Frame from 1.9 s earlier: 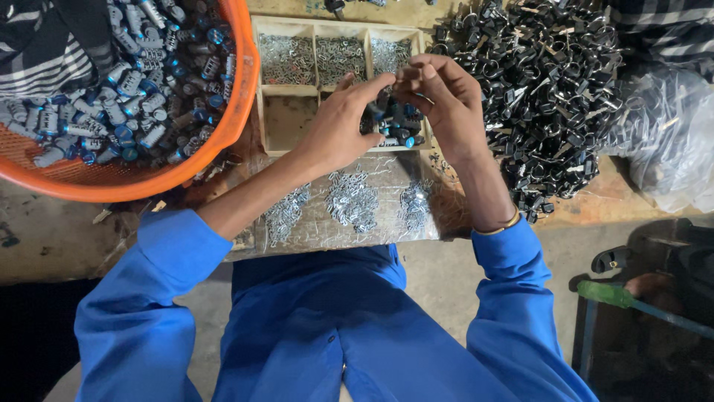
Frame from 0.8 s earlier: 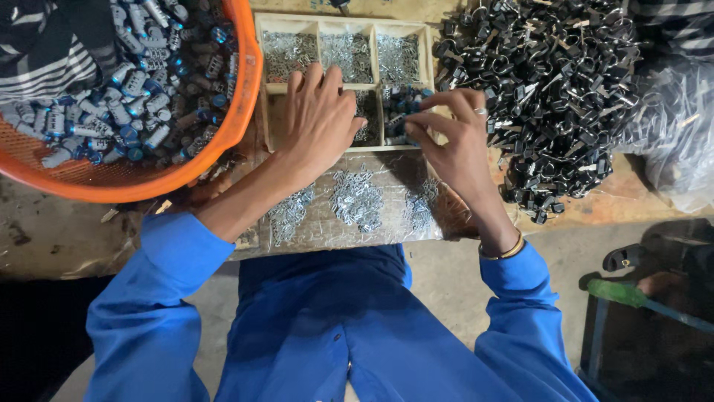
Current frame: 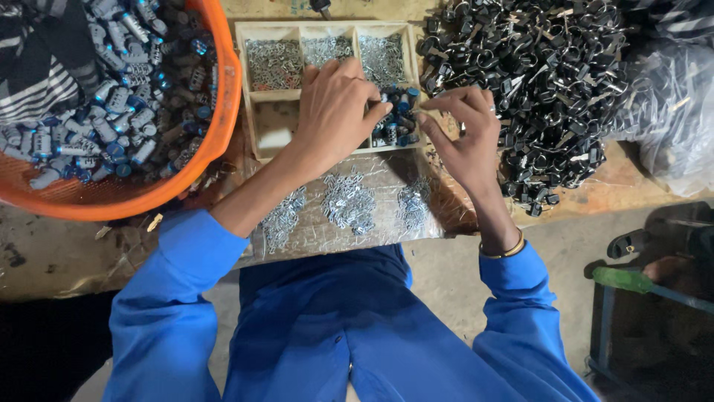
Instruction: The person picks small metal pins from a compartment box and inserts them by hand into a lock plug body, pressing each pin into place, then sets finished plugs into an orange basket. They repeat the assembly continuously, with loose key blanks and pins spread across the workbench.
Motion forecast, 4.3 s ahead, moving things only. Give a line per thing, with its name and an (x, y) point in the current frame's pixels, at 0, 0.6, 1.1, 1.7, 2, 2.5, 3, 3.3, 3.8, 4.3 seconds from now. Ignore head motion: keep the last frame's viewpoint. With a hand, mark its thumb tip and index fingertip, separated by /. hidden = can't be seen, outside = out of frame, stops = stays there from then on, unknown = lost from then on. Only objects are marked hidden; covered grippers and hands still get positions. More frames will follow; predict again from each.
handful of blue-capped lock plugs: hidden hidden hidden hidden (89, 159) outside outside (195, 90) (188, 135) (198, 159)
left hand: (386, 111)/(374, 104) (221, 168)/(197, 154) (147, 198)/(122, 191) (142, 195)/(117, 192) (142, 196)/(115, 191) (223, 196)/(205, 187) (248, 169)/(234, 132) (232, 136)/(239, 105) (223, 113)/(240, 87) (235, 127)/(232, 96)
right hand: (419, 120)/(423, 109) (369, 119)/(368, 105) (114, 73)/(99, 2) (174, 158)/(128, 88) (179, 146)/(116, 105) (106, 76)/(76, 41) outside (268, 42)/(271, 11) (251, 126)/(237, 96) (278, 98)/(260, 81)

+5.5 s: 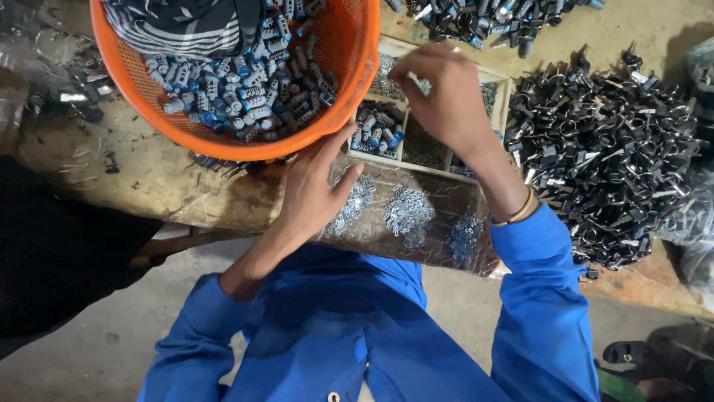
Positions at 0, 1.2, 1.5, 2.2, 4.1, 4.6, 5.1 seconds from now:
left hand: (360, 169)/(350, 128) (299, 149)/(324, 154) (278, 158)/(295, 148) (242, 141)/(261, 136) unknown
right hand: (398, 83)/(390, 77) (260, 115)/(282, 104) (403, 10)/(390, 29) (357, 142)/(356, 104) (464, 223)/(473, 216) (468, 210)/(472, 206) (467, 213)/(469, 211)

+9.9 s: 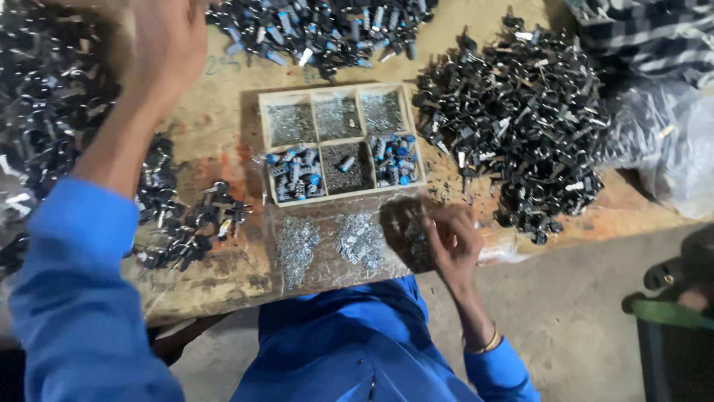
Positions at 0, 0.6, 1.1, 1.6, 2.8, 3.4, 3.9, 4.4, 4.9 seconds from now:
blue-capped lock plug: (347, 163) (348, 163) (352, 166) (336, 179) (291, 213) (319, 181) (321, 172) (330, 165) (328, 162)
black-headed key: hidden hidden hidden hidden (490, 201) (412, 207) (401, 205) (389, 204) (389, 204)
right hand: (428, 219)/(432, 216) (442, 153)/(443, 143) (452, 158)/(458, 149) unknown

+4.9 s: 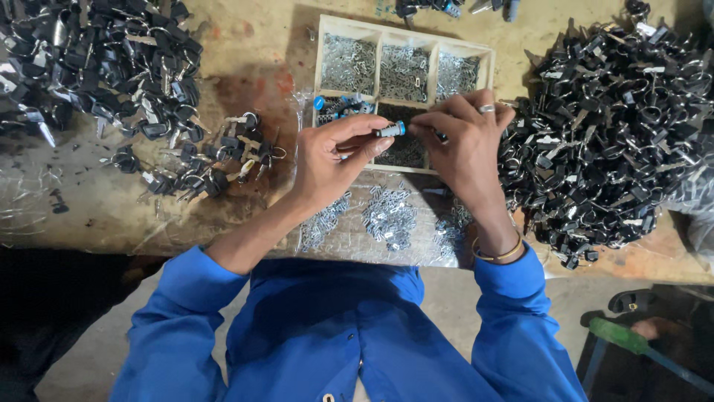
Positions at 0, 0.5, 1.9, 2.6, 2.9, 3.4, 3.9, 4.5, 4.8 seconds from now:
right hand: (414, 128)/(419, 120) (418, 122)/(410, 116) (395, 138)/(388, 128) (395, 141)/(392, 125) (407, 134)/(404, 119) (407, 126)/(415, 123) (407, 126)/(409, 119) (404, 128)/(405, 120) (395, 136)/(391, 129)

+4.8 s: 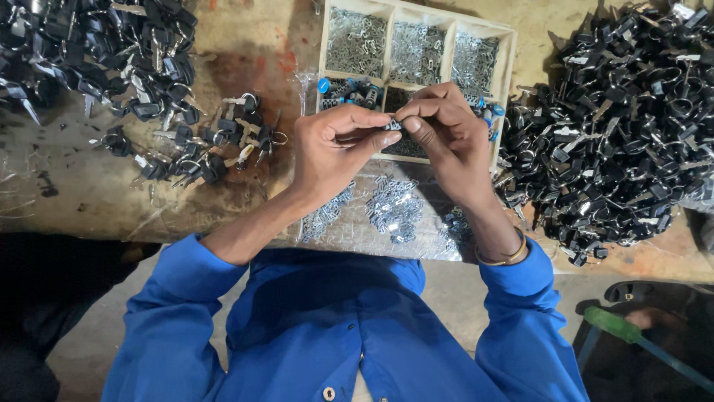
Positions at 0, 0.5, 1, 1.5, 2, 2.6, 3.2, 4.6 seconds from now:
right hand: (405, 124)/(401, 116) (402, 127)/(398, 116) (401, 128)/(396, 118) (409, 127)/(409, 117) (406, 126)/(406, 116) (410, 118)/(418, 117) (406, 117)/(414, 118) (412, 128)/(410, 114)

